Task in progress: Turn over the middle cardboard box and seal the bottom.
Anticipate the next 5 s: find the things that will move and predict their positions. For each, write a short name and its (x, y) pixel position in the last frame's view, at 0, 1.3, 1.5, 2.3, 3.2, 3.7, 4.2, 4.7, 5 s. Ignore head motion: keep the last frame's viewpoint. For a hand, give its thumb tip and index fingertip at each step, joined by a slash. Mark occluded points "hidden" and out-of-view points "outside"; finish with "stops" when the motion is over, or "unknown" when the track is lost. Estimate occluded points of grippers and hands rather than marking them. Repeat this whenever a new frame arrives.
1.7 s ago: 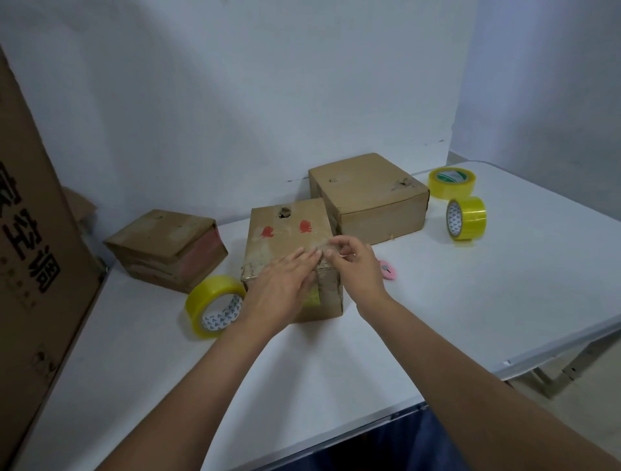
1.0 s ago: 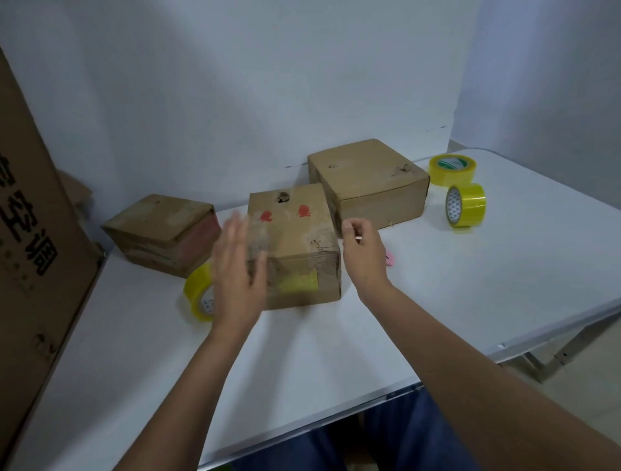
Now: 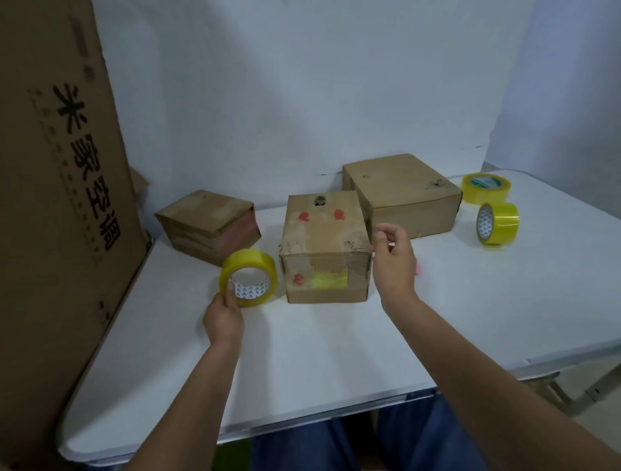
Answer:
cardboard box with red marks: (326, 247) (326, 247) (326, 247) (310, 257) (306, 254) (327, 251) (327, 246) (335, 244) (335, 244)
yellow tape roll: (248, 278) (354, 314) (374, 313) (387, 297) (404, 296) (387, 307) (378, 302) (354, 297) (348, 300)
left hand: (224, 282)/(235, 301) (329, 273)/(339, 256) (316, 235)/(320, 222) (350, 259)/(353, 234) (303, 270)/(325, 237) (271, 254)/(311, 236) (315, 255)/(302, 231) (330, 234)/(323, 254) (324, 244)/(319, 250)
right hand: (383, 232)/(376, 225) (345, 273)/(340, 279) (364, 272)/(360, 278) (383, 258)/(374, 263) (396, 255)/(390, 262) (375, 266)/(368, 271) (363, 262)/(358, 268) (339, 254)/(336, 260) (329, 253)/(334, 251)

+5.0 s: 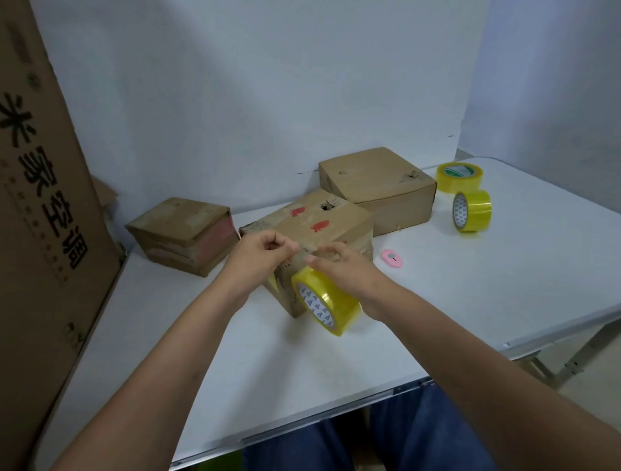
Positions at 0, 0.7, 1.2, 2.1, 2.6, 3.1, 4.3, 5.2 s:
cardboard box with red marks: (309, 245) (309, 245) (309, 245) (309, 245) (309, 245) (310, 241) (310, 241) (325, 245)
small pink cutter: (392, 258) (392, 258) (392, 258) (392, 258) (392, 258) (392, 258) hidden (361, 291)
left hand: (300, 245)/(295, 251) (269, 221)/(264, 228) (267, 223)/(261, 229) (271, 232)/(262, 236) (263, 227)/(265, 225) (279, 234)/(281, 225) (296, 259)/(292, 237) (293, 259)/(298, 238)
right hand: (305, 254)/(312, 251) (317, 260)/(318, 274) (316, 264)/(315, 285) (317, 264)/(317, 280) (315, 266)/(312, 283) (303, 260)/(296, 286) (374, 261)/(368, 257) (355, 296)/(354, 296)

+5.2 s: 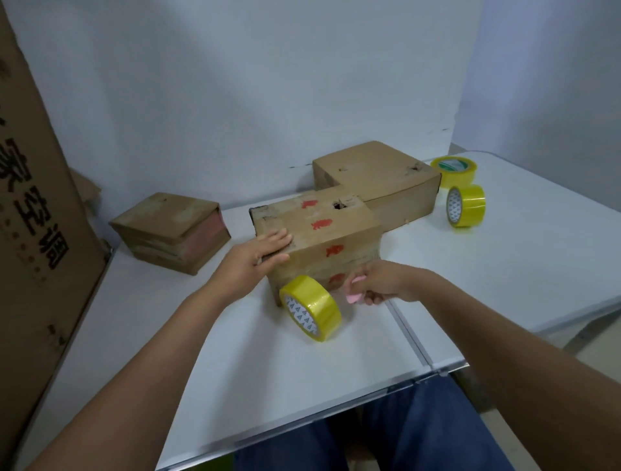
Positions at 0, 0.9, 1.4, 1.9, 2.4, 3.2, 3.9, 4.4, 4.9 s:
yellow tape roll: (310, 308) (307, 312) (293, 327) (291, 325) (292, 327) (291, 324) (295, 325) (288, 332) (263, 301)
small pink cutter: (355, 289) (282, 233) (277, 232) (298, 216) (283, 267) (283, 242) (283, 224) stops
left hand: (285, 258)/(291, 236) (297, 268)/(299, 286) (295, 288)/(299, 299) (287, 276)/(289, 289) (289, 284)/(292, 288) (288, 283)/(286, 288) (286, 284)/(281, 291) (285, 294)/(283, 293) (237, 303)/(240, 301)
right hand: (349, 294)/(348, 295) (281, 251)/(281, 241) (277, 255)/(280, 240) (310, 214)/(296, 203) (284, 267)/(283, 265) (298, 222)/(284, 218) (275, 254)/(290, 238) (277, 255)/(291, 238) (280, 251)/(290, 233)

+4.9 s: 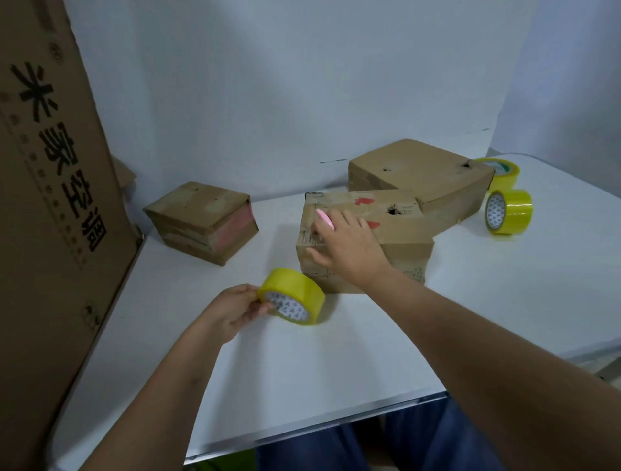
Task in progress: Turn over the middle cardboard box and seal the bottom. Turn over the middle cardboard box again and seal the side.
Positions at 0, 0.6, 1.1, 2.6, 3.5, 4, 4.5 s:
cardboard box with red marks: (365, 240) (365, 240) (365, 240) (367, 240) (347, 262) stops
yellow tape roll: (291, 296) (256, 275) stops
small pink cutter: (325, 219) (324, 219) (336, 209) (359, 191) (412, 218) (363, 220) (366, 223)
left hand: (265, 297)/(268, 295) (238, 302)/(220, 293) (275, 245)/(280, 244) (329, 239)/(340, 208) (356, 288)/(347, 228) (349, 292)/(345, 232) (350, 293)/(346, 232)
right hand: (312, 247)/(323, 230) (310, 248)/(322, 230) (333, 223)/(323, 225) (354, 209)/(335, 205) (397, 225)/(382, 223) (355, 237)/(349, 248) (342, 257)/(342, 256)

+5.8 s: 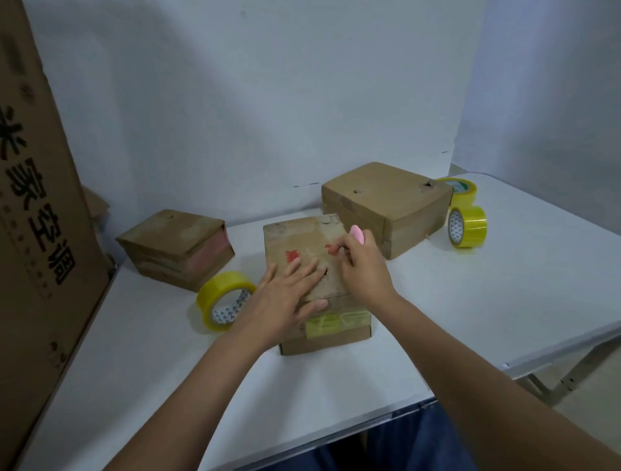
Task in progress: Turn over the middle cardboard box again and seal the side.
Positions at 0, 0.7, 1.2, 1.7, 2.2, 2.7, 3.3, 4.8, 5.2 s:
yellow tape roll: (227, 300) (227, 300) (227, 300) (229, 300) (221, 301) (231, 271) (331, 327) (363, 307) (363, 314)
small pink cutter: (356, 235) (392, 274) (392, 288) (392, 303) (392, 303) hidden hidden hidden hidden
left hand: (329, 301)/(326, 263) (332, 281)/(315, 243) (256, 278)/(238, 249) (217, 305)/(216, 321) (198, 303)/(203, 314) (209, 267)/(214, 260) (323, 313)/(334, 276) (342, 248)/(331, 267) (340, 262)/(333, 269)
right hand: (343, 252)/(334, 251) (387, 280)/(395, 263) (393, 289)/(383, 287) (355, 321)/(347, 327) (344, 330)/(328, 338) (305, 302)/(295, 304) (331, 261)/(313, 276) (344, 262)/(345, 272) (332, 261)/(351, 275)

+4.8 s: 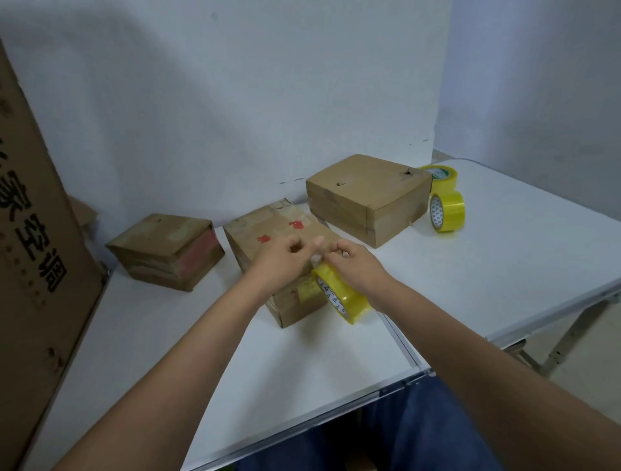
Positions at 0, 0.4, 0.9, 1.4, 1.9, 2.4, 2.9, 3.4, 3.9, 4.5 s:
yellow tape roll: (341, 291) (340, 297) (341, 307) (339, 294) (330, 290) (331, 291) (330, 293) (330, 293) (327, 296) (334, 317)
left hand: (320, 237)/(311, 256) (319, 251)/(313, 259) (290, 219)/(285, 229) (284, 210)/(281, 218) (282, 215)/(281, 221) (283, 221)/(278, 225) (281, 223)/(259, 213) (294, 238)/(292, 224) (301, 248)/(300, 231) (306, 248)/(300, 232)
right hand: (323, 251)/(324, 260) (310, 250)/(330, 263) (314, 267)/(316, 292) (319, 261)/(318, 284) (317, 259)/(311, 275) (318, 258)/(312, 276) (319, 261)/(313, 278) (320, 260)/(315, 276) (310, 260)/(303, 284) (318, 277)/(311, 297)

